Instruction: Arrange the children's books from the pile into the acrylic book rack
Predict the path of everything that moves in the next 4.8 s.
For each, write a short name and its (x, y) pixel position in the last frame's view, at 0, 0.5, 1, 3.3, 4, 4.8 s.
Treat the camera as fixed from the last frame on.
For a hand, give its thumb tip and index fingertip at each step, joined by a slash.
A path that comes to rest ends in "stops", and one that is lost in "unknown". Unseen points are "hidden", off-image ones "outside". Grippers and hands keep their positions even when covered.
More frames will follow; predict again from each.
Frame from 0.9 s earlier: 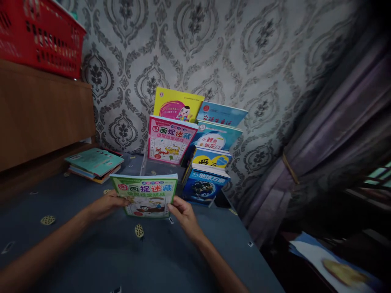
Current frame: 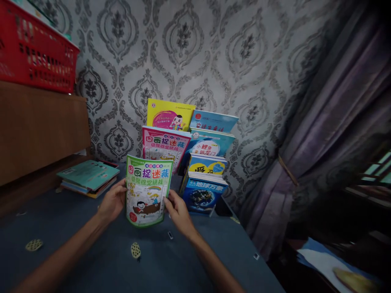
green picture puzzle book: (148, 191) (159, 146) (162, 137) (164, 148) stops
left hand: (129, 190)/(132, 182) (139, 152)/(140, 146) (144, 144)/(148, 136) (144, 151)/(145, 147) stops
right hand: (162, 197)/(157, 192) (175, 161)/(173, 161) (179, 150)/(177, 148) unknown

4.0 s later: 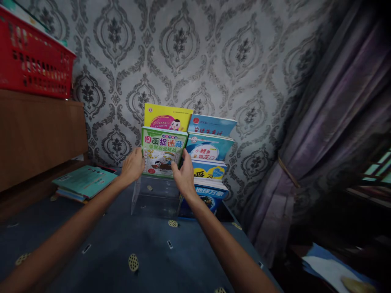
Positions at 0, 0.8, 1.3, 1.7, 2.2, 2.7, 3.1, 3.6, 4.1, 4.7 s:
left hand: (142, 158)/(144, 155) (143, 156)/(142, 153) (142, 156)/(142, 153) (142, 156)/(144, 154) (142, 155)/(144, 155) (142, 150)/(144, 151) (143, 150)/(140, 144) (146, 146)/(150, 135) (145, 146)/(150, 135) (145, 153)/(150, 139)
right hand: (173, 162)/(181, 148) (172, 160)/(179, 147) (172, 156)/(175, 145) (173, 157)/(178, 146) (171, 157)/(178, 147) (173, 163)/(182, 145) (171, 158)/(167, 139) (169, 154)/(165, 143) (168, 144)/(163, 135) (169, 145)/(164, 136)

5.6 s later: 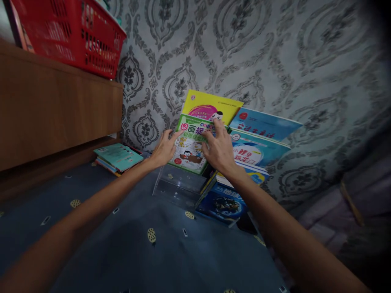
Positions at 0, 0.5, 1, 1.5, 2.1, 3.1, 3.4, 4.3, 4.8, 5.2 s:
teal Journey to the West book: (119, 155) (119, 155) (119, 155) (118, 163) (120, 192) (120, 221) stops
small black book: hidden hidden hidden hidden (140, 176) (135, 186) (135, 185) (116, 159) (119, 158) (121, 157)
left hand: (172, 145)/(182, 131) (145, 161)/(149, 150) (120, 169)/(122, 160) (114, 179)/(120, 173) (114, 222)/(124, 210) (125, 183)/(116, 187) (124, 184)/(118, 185) (114, 146)/(113, 150) unknown
right hand: (203, 142)/(199, 134) (202, 146)/(199, 138) (190, 163)/(183, 156) (154, 219)/(149, 216) (148, 229)/(144, 213) (142, 240)/(138, 223) stops

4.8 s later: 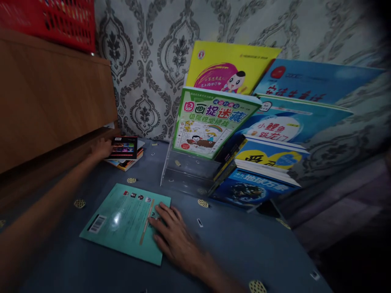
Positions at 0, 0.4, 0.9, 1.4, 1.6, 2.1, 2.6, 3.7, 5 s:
teal Journey to the West book: (128, 221) (128, 221) (128, 221) (146, 229) (162, 236) (169, 238) (174, 240) (181, 262) (177, 232)
right hand: (153, 237)/(147, 221) (154, 236)/(147, 221) (153, 237)/(147, 221) (172, 235)/(163, 223) (169, 235)/(164, 219) (182, 237)/(184, 212) (190, 240)/(190, 215) (190, 282)/(206, 280) (197, 245)/(197, 236)

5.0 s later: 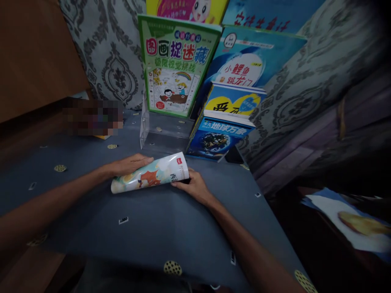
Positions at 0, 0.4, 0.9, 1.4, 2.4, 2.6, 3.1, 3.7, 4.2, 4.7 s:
teal Journey to the West book: (152, 173) (153, 171) (147, 182) (148, 187) (157, 189) (156, 191) stops
left hand: (153, 160)/(151, 167) (144, 158)/(150, 166) (134, 155)/(149, 163) (135, 161)/(143, 169) (146, 166)/(148, 158) (147, 167)/(149, 159) (144, 169)/(146, 160) stops
right hand: (171, 183)/(171, 178) (177, 170)/(183, 153) (163, 173)/(156, 163) (167, 179)/(174, 155) (171, 175)/(180, 162) (179, 173)/(180, 166) (151, 177)/(153, 161) (167, 177)/(169, 161) (170, 217)/(166, 195) (126, 246)/(135, 204)

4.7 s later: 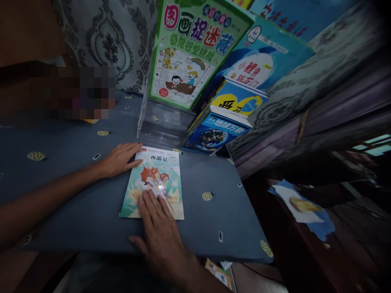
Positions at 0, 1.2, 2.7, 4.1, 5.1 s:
teal Journey to the West book: (154, 181) (154, 181) (152, 188) (121, 183) (124, 183)
left hand: (142, 160)/(144, 150) (142, 159)/(145, 152) (145, 152)/(153, 154) (159, 178)/(155, 175) (127, 179)/(132, 166)
right hand: (129, 237)/(137, 197) (171, 157)/(171, 148) (176, 149)/(163, 151) (174, 157)/(170, 156) (162, 165)/(154, 161)

